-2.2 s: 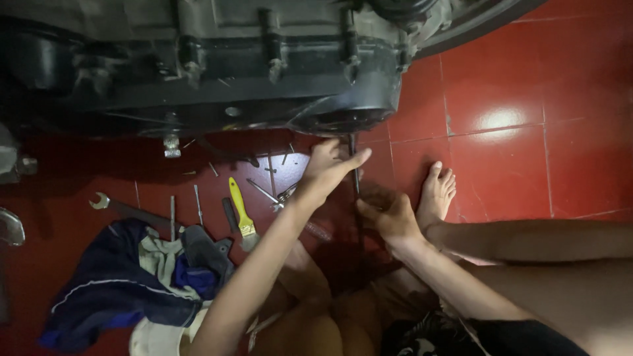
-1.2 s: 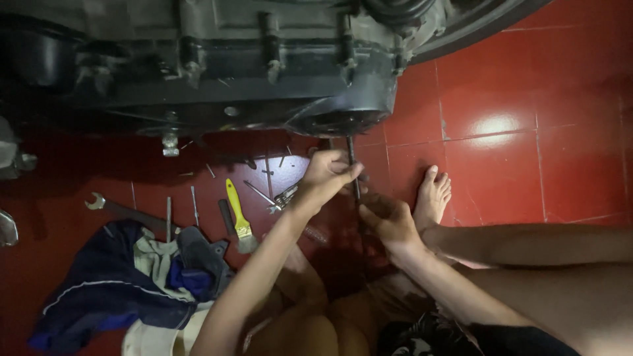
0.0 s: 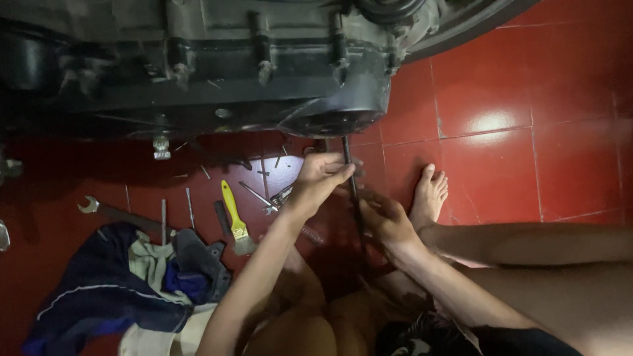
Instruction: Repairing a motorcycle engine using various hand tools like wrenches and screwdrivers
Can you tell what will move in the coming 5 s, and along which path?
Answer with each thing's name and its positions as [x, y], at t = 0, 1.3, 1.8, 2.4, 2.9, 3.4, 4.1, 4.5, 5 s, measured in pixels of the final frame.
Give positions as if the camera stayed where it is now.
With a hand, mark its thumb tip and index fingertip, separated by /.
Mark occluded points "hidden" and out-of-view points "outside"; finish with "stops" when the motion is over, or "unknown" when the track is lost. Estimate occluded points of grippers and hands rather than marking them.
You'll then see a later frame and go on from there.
black T-handle socket wrench: [355, 206] [353, 203] [334, 215] [319, 205] [322, 204] [321, 202] [314, 202] stops
left hand: [359, 166]/[359, 160] [355, 158]/[352, 151] [306, 145]/[299, 136] [305, 131]/[297, 123] [306, 131]/[294, 122] [308, 129]/[299, 120] [297, 124]/[288, 119] [293, 132]/[288, 130] [295, 128]/[280, 137]
right hand: [357, 201]/[354, 197] [357, 197]/[354, 205] [336, 222]/[330, 217] [316, 204]/[317, 219] [318, 204]/[322, 227] [319, 202]/[323, 221] [320, 203]/[322, 226] [316, 206]/[317, 222] [312, 215]/[305, 218]

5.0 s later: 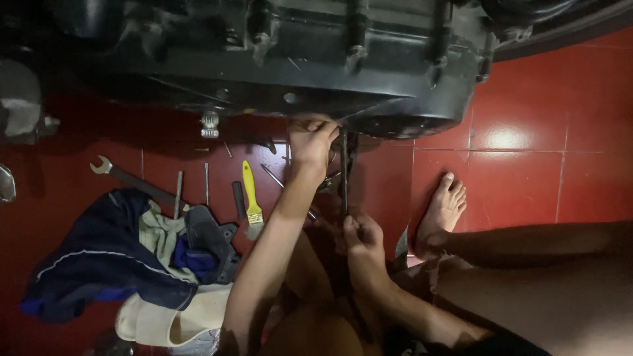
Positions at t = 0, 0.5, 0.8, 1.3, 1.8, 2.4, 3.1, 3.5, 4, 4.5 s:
black T-handle socket wrench: [345, 206] [343, 203] [343, 205] [345, 206] [341, 208] [329, 209] [319, 214] [316, 216] [331, 220] [321, 216]
left hand: [333, 124]/[318, 131] [331, 124]/[326, 113] [333, 125]/[328, 121] [332, 124]/[331, 115] [331, 131]/[334, 126] [325, 142]/[327, 131] [318, 178]/[334, 176] [305, 211]/[310, 194] [323, 207]/[328, 198] [315, 197]/[317, 189]
right hand: [346, 220]/[337, 223] [345, 217]/[337, 216] [343, 217]/[336, 219] [346, 217]/[339, 213] [342, 219]/[333, 217] [327, 223]/[325, 221] [324, 232]/[316, 234] [317, 230]/[315, 245] [323, 219]/[329, 220] [319, 237]/[325, 221]

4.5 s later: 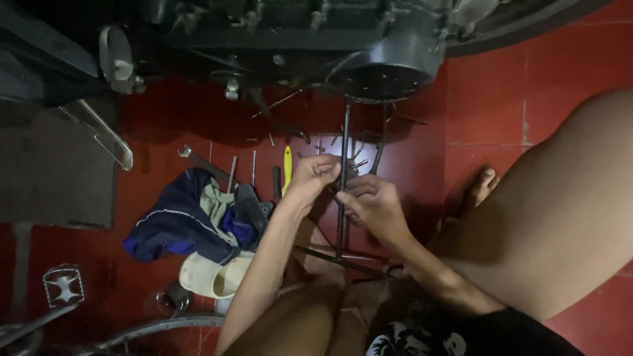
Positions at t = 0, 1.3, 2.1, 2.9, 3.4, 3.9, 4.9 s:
left hand: [339, 165]/[343, 160] [355, 157]/[349, 149] [353, 163]/[350, 161] [356, 159]/[346, 150] [351, 159]/[350, 159] [355, 157]/[357, 154] [353, 157]/[351, 150]
right hand: [338, 194]/[346, 185] [350, 191]/[354, 189] [344, 194]/[344, 192] [342, 197]/[349, 192] [338, 205]/[344, 196] stops

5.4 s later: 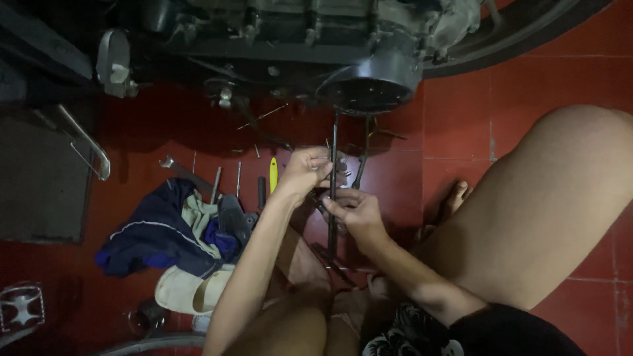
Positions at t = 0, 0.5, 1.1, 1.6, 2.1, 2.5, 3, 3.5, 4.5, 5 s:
black T-handle socket wrench: [333, 189] [335, 190] [335, 183] [338, 189] [335, 187] [333, 188] [333, 188] [336, 183] [307, 189] [312, 186]
left hand: [336, 163]/[336, 152] [345, 164]/[338, 151] [340, 159]/[339, 154] [343, 160]/[343, 162] [335, 164]/[339, 157] [334, 164]/[337, 155] [335, 163]/[336, 157] [343, 160]/[337, 155] [269, 103]/[266, 101] [304, 107]/[303, 103]
right hand: [327, 201]/[331, 198] [329, 194]/[332, 192] [327, 201]/[335, 194] [340, 196]/[339, 196] [336, 197]/[336, 193] [334, 198]/[329, 193] [334, 196]/[331, 196] [338, 192]/[337, 194] [313, 212]/[305, 215] [313, 202]/[311, 205]

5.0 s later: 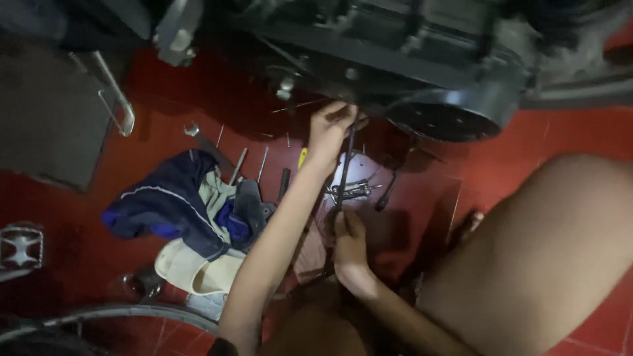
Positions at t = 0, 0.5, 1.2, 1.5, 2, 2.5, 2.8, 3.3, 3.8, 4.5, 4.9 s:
black T-handle socket wrench: [341, 193] [337, 189] [323, 194] [328, 198] [329, 198] [328, 203] [332, 205] [329, 201] [339, 207] stops
left hand: [354, 107]/[353, 102] [349, 110]/[346, 104] [349, 108]/[351, 104] [353, 115]/[353, 107] [356, 117]/[355, 110] [354, 111]/[351, 100] [353, 113]/[350, 100] [303, 113]/[297, 97] [338, 142]/[338, 124] [335, 165]/[336, 155] [280, 173]/[273, 159]
right hand: [339, 211]/[335, 212] [336, 207]/[329, 217] [329, 217]/[322, 221] [329, 219]/[328, 220] [326, 216]/[331, 219] [326, 219]/[324, 224] [328, 220]/[334, 220] [332, 220]/[327, 230] [341, 212]/[335, 219] [342, 211]/[337, 215] [340, 208]/[337, 210]

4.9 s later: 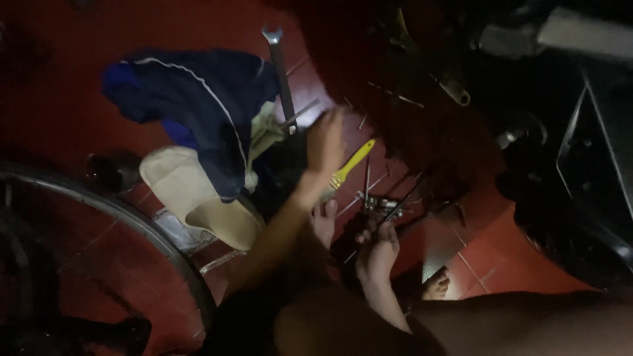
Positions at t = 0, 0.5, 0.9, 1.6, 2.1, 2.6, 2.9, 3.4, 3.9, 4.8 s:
black T-handle socket wrench: [387, 218] [388, 215] [386, 214] [398, 231] [416, 260] [412, 268] [415, 268] [411, 268] [414, 265] [403, 254]
folding hex key multi-tool: [382, 206] [382, 206] [382, 206] [382, 206] [382, 206] [382, 206] [382, 206] [383, 187] [379, 192] hidden
left hand: [339, 136]/[345, 118] [352, 135]/[359, 123] [335, 100]/[342, 95] [312, 94]/[312, 86] [354, 156]/[346, 131] [351, 171]/[364, 153] [368, 170]/[371, 158] [384, 197]/[374, 185] [373, 203]/[378, 197] [466, 189]/[469, 183]
right hand: [386, 220]/[380, 219] [384, 220]/[376, 219] [384, 218]/[375, 218] [398, 234]/[392, 232] [409, 268]/[406, 278] [404, 275]/[397, 277] [407, 276]/[402, 274] [405, 276]/[400, 271] [408, 271]/[405, 276] [393, 261]/[391, 263]

